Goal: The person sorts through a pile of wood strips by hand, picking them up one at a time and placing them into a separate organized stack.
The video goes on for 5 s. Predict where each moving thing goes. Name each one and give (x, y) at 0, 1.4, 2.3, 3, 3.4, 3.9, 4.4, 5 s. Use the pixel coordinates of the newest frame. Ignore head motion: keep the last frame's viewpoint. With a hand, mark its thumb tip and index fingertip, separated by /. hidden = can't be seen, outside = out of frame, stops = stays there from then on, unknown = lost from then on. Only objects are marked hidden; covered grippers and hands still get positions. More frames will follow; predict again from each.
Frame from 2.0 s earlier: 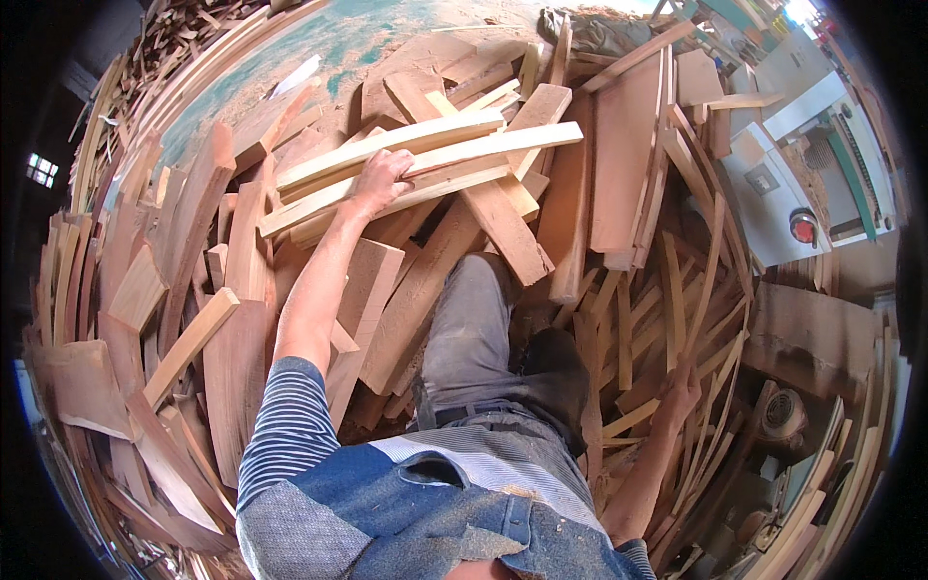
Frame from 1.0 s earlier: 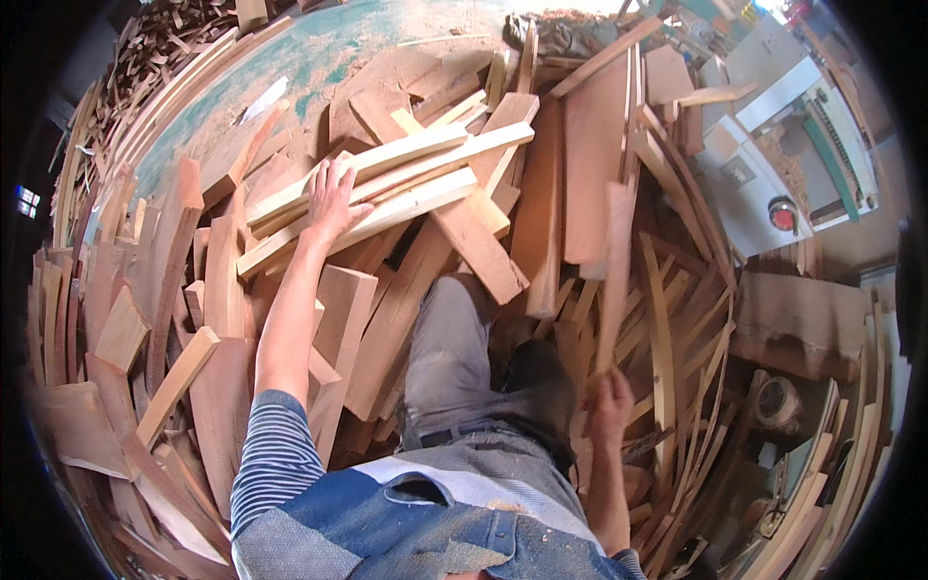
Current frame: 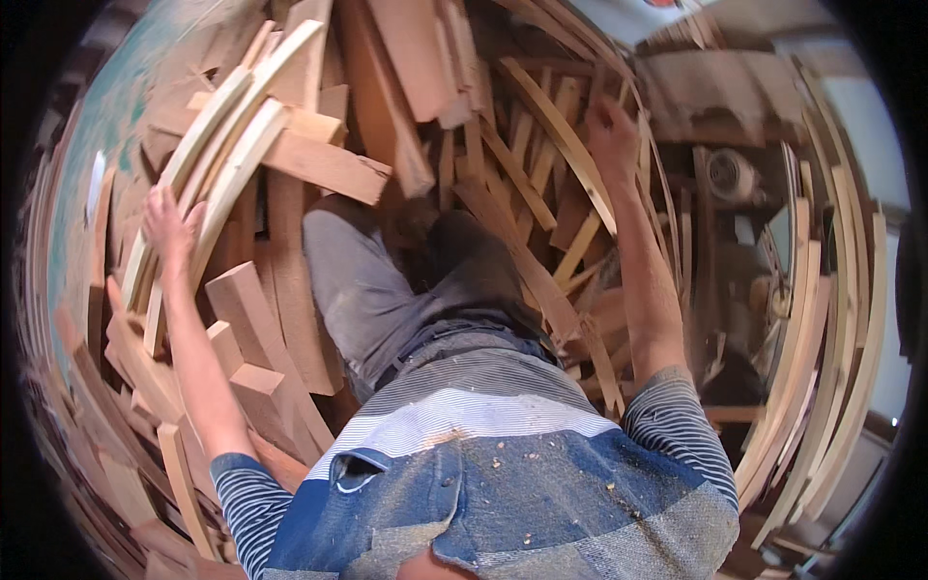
yellowish plank with a knot: (563, 138) (560, 102) (851, 172) (846, 225) (784, 196) (782, 141) (752, 110) (752, 110)
left hand: (198, 204)/(167, 184) (306, 282)/(278, 263) (342, 248)/(320, 226) (339, 254)/(320, 229) (338, 259)/(320, 233) (333, 262)/(315, 239) (336, 257)/(319, 236) (337, 252)/(319, 230)
right hand: (590, 114)/(599, 100) (604, 201)/(616, 183) (824, 163)/(833, 156) (817, 184)/(830, 195) (743, 164)/(759, 180) (760, 149)/(763, 162) (672, 164)/(681, 166) (620, 273)/(624, 271)

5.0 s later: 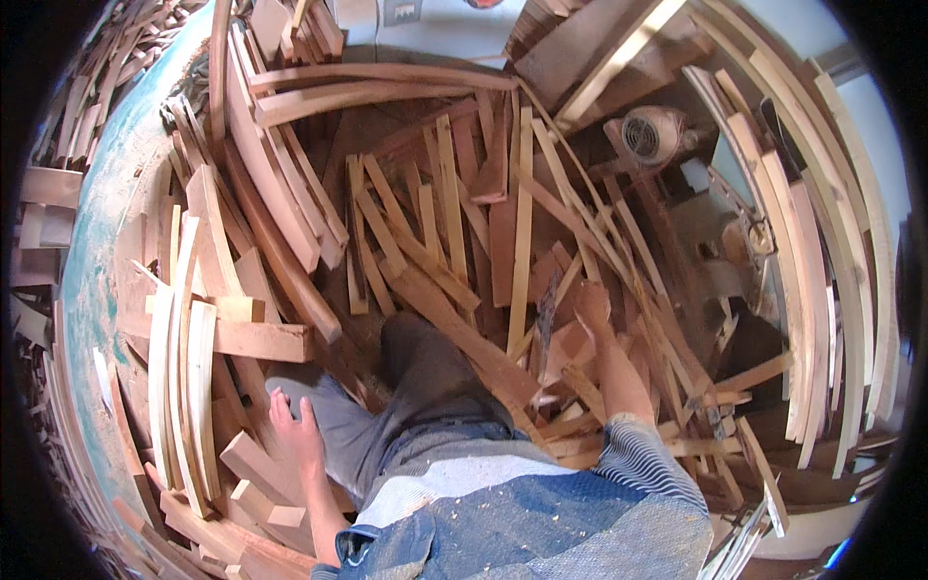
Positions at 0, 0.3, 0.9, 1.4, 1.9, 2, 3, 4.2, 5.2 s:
long thin tapered wood slat: (602, 217) (602, 217) (613, 247) (640, 209) (656, 244) (665, 248) (248, 338) (201, 118) (229, 277)
left hand: (302, 405)/(280, 393) (299, 402)/(276, 391) (301, 402)/(279, 391) (302, 392)/(281, 378) (283, 340)/(260, 323) (295, 322)/(272, 303) (171, 419)/(146, 407) (139, 312)/(134, 322) (153, 331)/(156, 295)
right hand: (575, 292)/(580, 287) (599, 306)/(610, 296) (626, 288)/(635, 281) (652, 264)/(658, 257) (662, 312)/(654, 310) (657, 311)/(649, 311) (408, 268)/(404, 256) (364, 197)/(352, 193) (199, 271)/(185, 266)

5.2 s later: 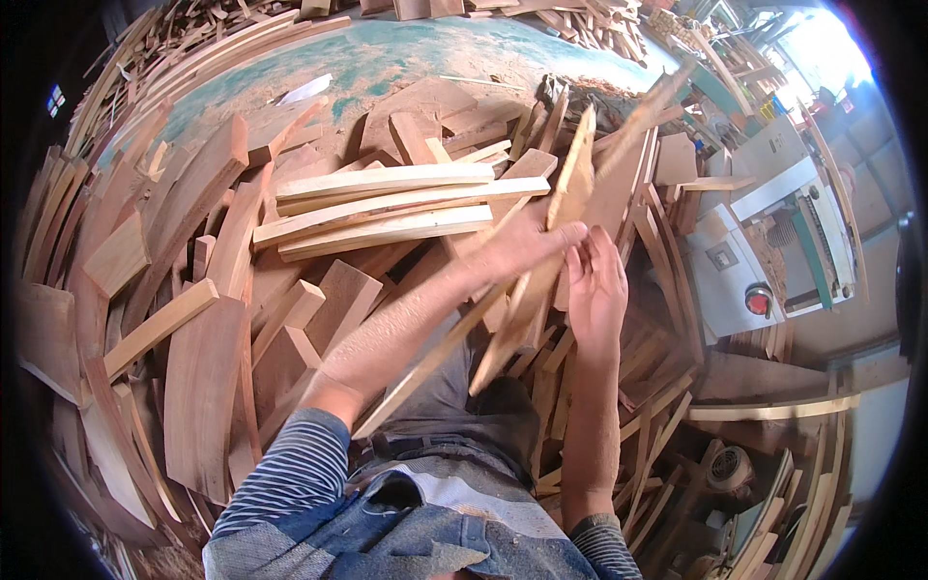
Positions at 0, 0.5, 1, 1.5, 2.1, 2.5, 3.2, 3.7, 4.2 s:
long thin tapered wood slat: (548, 246) (477, 175) (491, 220) (547, 108) hidden hidden hidden hidden hidden
pair of thin wood slats: hidden hidden hidden hidden (650, 463) (642, 472) (733, 408) (583, 315) (551, 294)
left hand: (584, 224)/(576, 206) (492, 35)/(496, 48) (454, 204)/(432, 194) (436, 351)/(427, 329) (448, 351)/(453, 336) (458, 355)/(462, 340) (520, 356)/(531, 337) (565, 316)/(572, 294) (577, 312)/(567, 304)
right hand: (610, 248)/(598, 229) (483, 279)/(472, 262) (493, 318)/(488, 311) (569, 133)/(582, 149) (622, 517)/(629, 515) (612, 542)/(621, 542) (680, 497)/(688, 497) (614, 342)/(625, 338) (670, 359)/(680, 360)

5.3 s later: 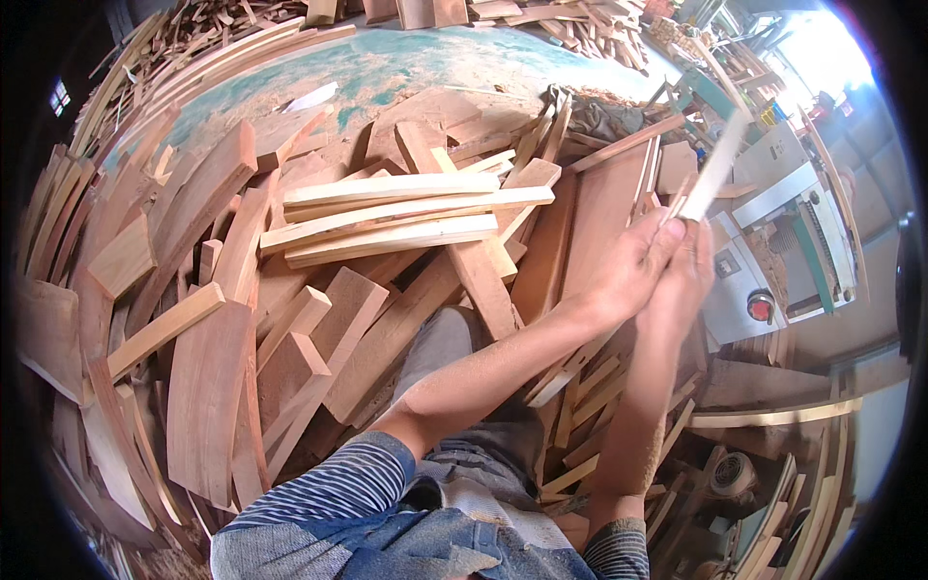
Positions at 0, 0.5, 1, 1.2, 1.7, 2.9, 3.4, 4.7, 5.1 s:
pair of thin wood slats: (660, 246) (492, 274) (471, 281) (475, 271) (562, 119) hidden hidden hidden hidden
short reddish wood batten: hidden hidden hidden hidden hidden (628, 534) (570, 366) (399, 232) (412, 239)
left hand: (676, 225)/(676, 219) (492, 222)/(494, 233) (464, 221)/(463, 224) (461, 238)/(451, 237) (463, 356)/(452, 335) (474, 381)/(474, 366) (578, 408)/(583, 385) (411, 231)/(417, 218) (415, 255)/(419, 241)
right hand: (683, 226)/(680, 208) (538, 388)/(539, 369) (484, 418)/(505, 397) (494, 408)/(508, 392) (586, 151)/(611, 152) (614, 538)/(628, 535) (655, 390)/(679, 374) (620, 499)/(630, 496) (600, 486)/(609, 481)

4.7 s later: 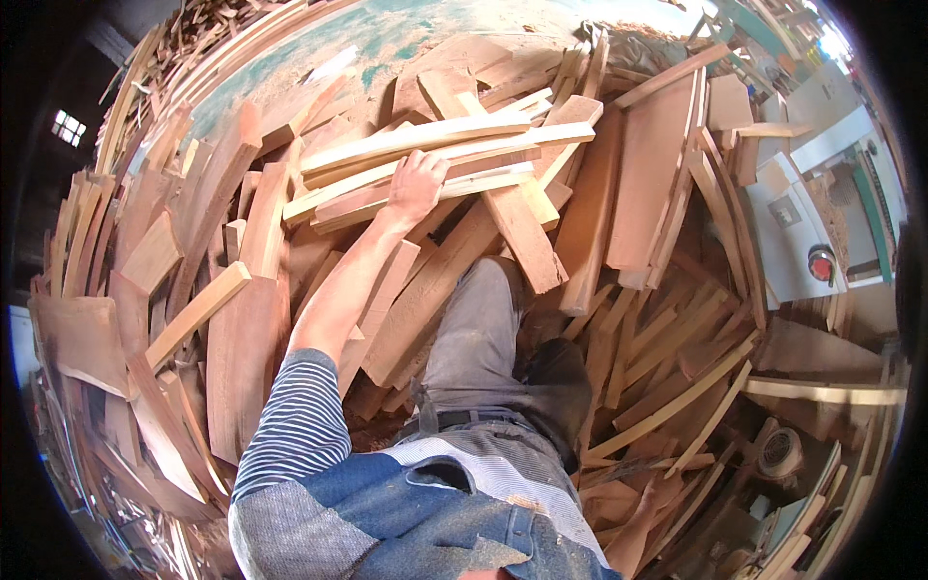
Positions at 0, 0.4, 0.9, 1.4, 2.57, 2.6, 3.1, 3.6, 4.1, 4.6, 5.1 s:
left hand: (440, 180)/(445, 167) (449, 206)/(451, 191) (452, 187)/(452, 181) (428, 179)/(416, 136) (449, 148)/(424, 154) (449, 148)/(425, 152) (442, 149)/(420, 150) (441, 118)/(429, 103) (513, 222)/(511, 216) (522, 278)/(520, 277) (526, 283)/(523, 282)
right hand: (666, 470)/(677, 467) (648, 454)/(658, 448) (636, 437)/(646, 433) (615, 415)/(621, 408) (417, 198)/(406, 176) (418, 199)/(407, 177) (432, 231)/(424, 202) (728, 485)/(738, 479) outside outside outside

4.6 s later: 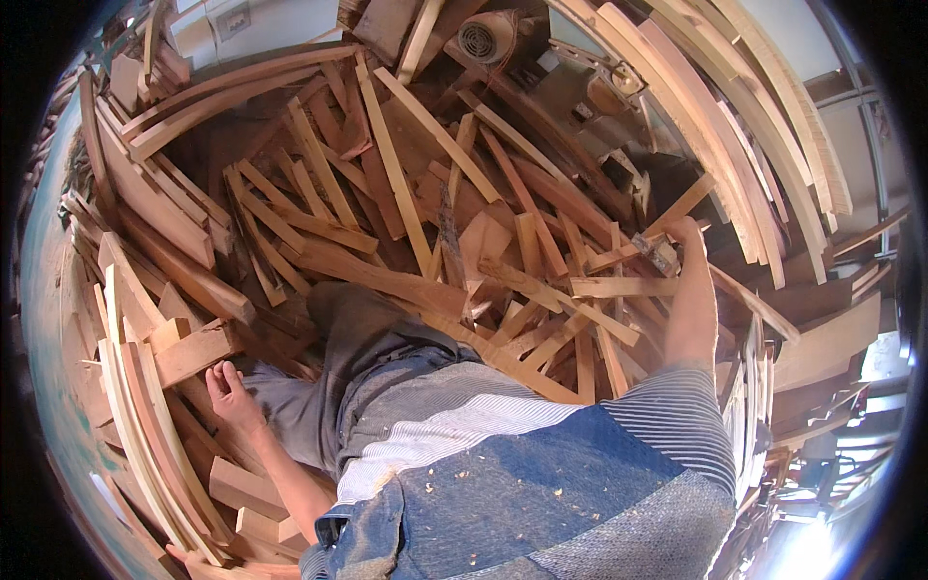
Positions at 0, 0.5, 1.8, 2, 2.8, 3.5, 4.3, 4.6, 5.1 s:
pair of tan wood battens: (703, 268) (700, 271) hidden hidden (159, 524) (178, 480) (174, 428) stops
left hand: (226, 363)/(227, 363) (230, 359)/(232, 359) (305, 331)/(231, 288) (198, 289)/(116, 292) (147, 436)/(147, 426) (177, 439)/(178, 420) (169, 438)/(164, 427) (183, 388)/(192, 376) (216, 356)/(212, 355)
right hand: (663, 227)/(671, 222) (657, 240)/(662, 216) (238, 209)/(174, 131) unknown

